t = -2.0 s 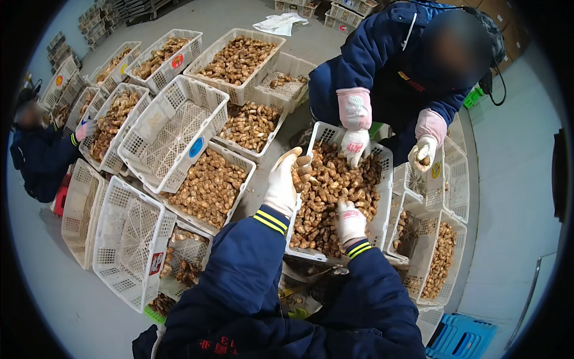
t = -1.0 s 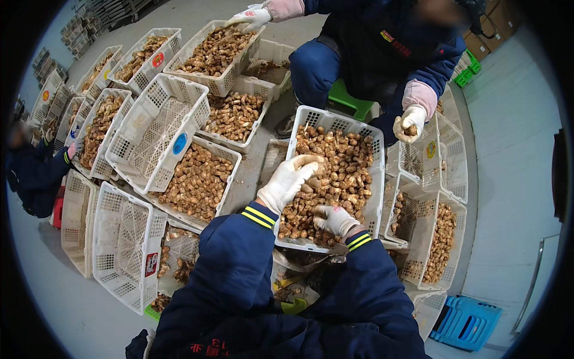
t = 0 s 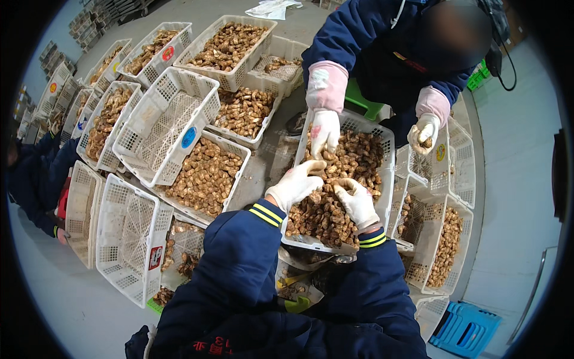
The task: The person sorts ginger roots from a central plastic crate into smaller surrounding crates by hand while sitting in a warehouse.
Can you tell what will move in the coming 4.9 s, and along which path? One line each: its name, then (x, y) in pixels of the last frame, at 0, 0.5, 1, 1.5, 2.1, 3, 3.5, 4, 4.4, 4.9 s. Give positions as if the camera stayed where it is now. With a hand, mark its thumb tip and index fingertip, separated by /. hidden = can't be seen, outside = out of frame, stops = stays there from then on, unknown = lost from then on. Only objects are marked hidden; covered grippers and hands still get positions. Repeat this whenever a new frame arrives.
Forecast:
handful of brown ginger roots: (317, 178) (326, 182) (323, 188) (325, 192) (325, 190) (325, 197) (326, 192) (328, 200) (328, 196) (324, 204)
left hand: (318, 184)/(325, 166) (327, 174)/(336, 169) (327, 184)/(330, 171) (334, 187)/(336, 171) (331, 184)/(336, 170) (335, 188)/(340, 180) (332, 181)/(338, 179) (331, 180)/(334, 190) (327, 182)/(335, 187) (330, 195)/(328, 198)
right hand: (336, 186)/(338, 183) (287, 227)/(291, 214) (357, 190)/(355, 182) (344, 197)/(352, 178) (347, 194)/(348, 182) (355, 195)/(362, 178) (362, 189)/(366, 175) (355, 192)/(357, 185) (384, 182)/(360, 174) (340, 194)/(337, 185)

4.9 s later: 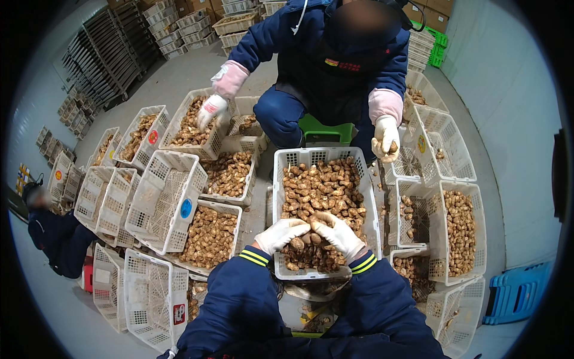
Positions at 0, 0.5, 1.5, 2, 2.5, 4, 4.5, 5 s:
handful of brown ginger roots: (306, 236) (300, 228) (292, 215) (284, 204) (294, 202) (298, 223) (307, 225) (314, 228)
left hand: (307, 227)/(310, 229) (297, 211)/(307, 207) (294, 208)/(296, 198) (272, 198)/(281, 188) (274, 195)/(290, 188) (289, 204)/(301, 203) (307, 209)/(315, 214) (312, 222)/(315, 219)
right hand: (314, 223)/(315, 216) (333, 208)/(330, 199) (319, 217)/(320, 213) (304, 229)/(304, 215) (318, 217)/(322, 201) (322, 216)/(326, 214) (343, 206)/(345, 209) (325, 219)/(326, 211)

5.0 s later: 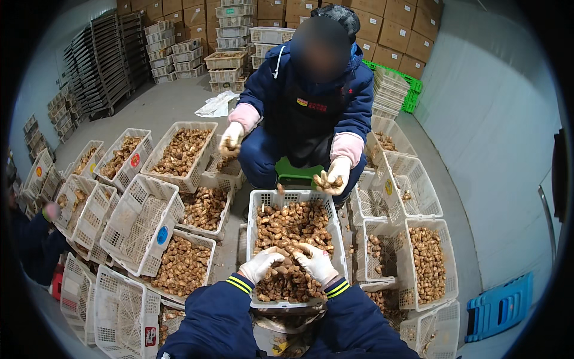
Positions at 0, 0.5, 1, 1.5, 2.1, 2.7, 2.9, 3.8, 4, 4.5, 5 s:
right hand: (295, 254)/(296, 247) (287, 260)/(288, 250) (288, 261)/(290, 252) (286, 265)/(290, 257) (285, 265)/(288, 258) (285, 265)/(287, 257) (284, 265)/(288, 256) (284, 267)/(289, 260) (284, 267)/(290, 259) (284, 268)/(290, 260) (286, 264)/(292, 260)

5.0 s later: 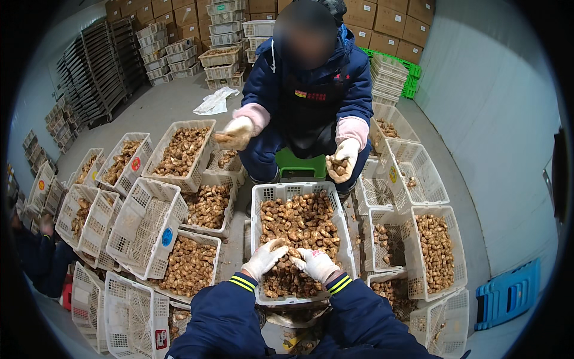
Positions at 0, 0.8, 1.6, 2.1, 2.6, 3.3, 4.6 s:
handful of brown ginger roots: (286, 255) (286, 255) (287, 254) (288, 255) (288, 257) (287, 257) (274, 241)
left hand: (288, 247)/(284, 241) (287, 249)/(283, 242) (288, 249)/(285, 242) (290, 249)/(287, 242) (288, 254)/(284, 245) (287, 254)/(280, 249) (254, 226)/(275, 223)
right hand: (292, 259)/(299, 254) (291, 261)/(297, 254) (291, 261)/(299, 255) (294, 258)/(299, 252) (291, 261)/(298, 254) (290, 262)/(296, 253) (293, 243)/(282, 245)

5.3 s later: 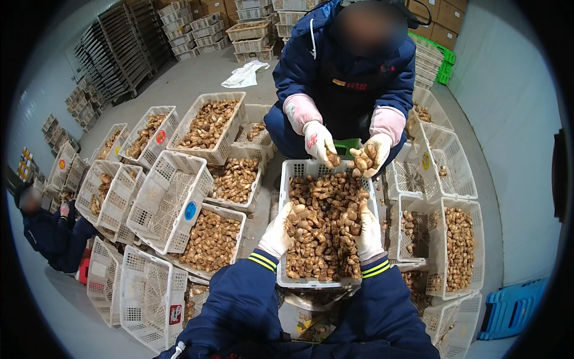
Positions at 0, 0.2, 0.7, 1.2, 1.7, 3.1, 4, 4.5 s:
handful of brown ginger roots: (298, 221) (296, 220) (287, 217) (307, 246) (299, 223) (281, 199) (281, 201) (270, 198)
left hand: (288, 205)/(301, 206) (296, 211)/(301, 206) (290, 207)/(292, 207) (320, 244)/(320, 236) (301, 210)/(307, 202) (279, 190)/(287, 188) (283, 190)/(290, 189) (265, 190)/(274, 189)
right hand: (365, 206)/(355, 205) (358, 209)/(355, 205) (332, 247)/(339, 240) (319, 251)/(318, 242) (358, 217)/(358, 210) (348, 210)/(354, 204) (343, 223)/(338, 224) (360, 227)/(354, 233)

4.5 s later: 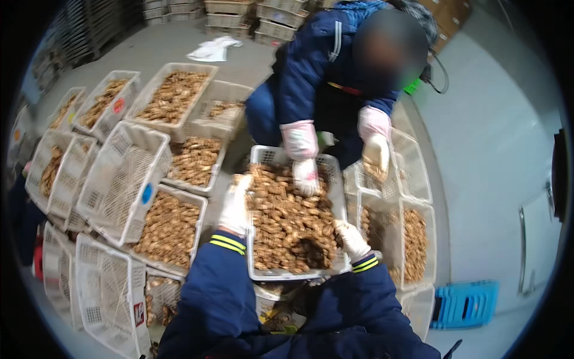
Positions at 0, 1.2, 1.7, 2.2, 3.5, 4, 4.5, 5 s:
handful of brown ginger roots: (248, 187) (261, 193) (260, 190) (256, 189) (260, 190) stops
left hand: (245, 178)/(253, 177) (260, 181)/(266, 180) stops
right hand: (333, 223)/(326, 228) (329, 219)/(328, 206) (317, 220)/(318, 212) (343, 214)/(334, 203) (324, 210)/(311, 207) (326, 212)/(321, 206) (317, 221)/(318, 213) (308, 225)/(308, 214)

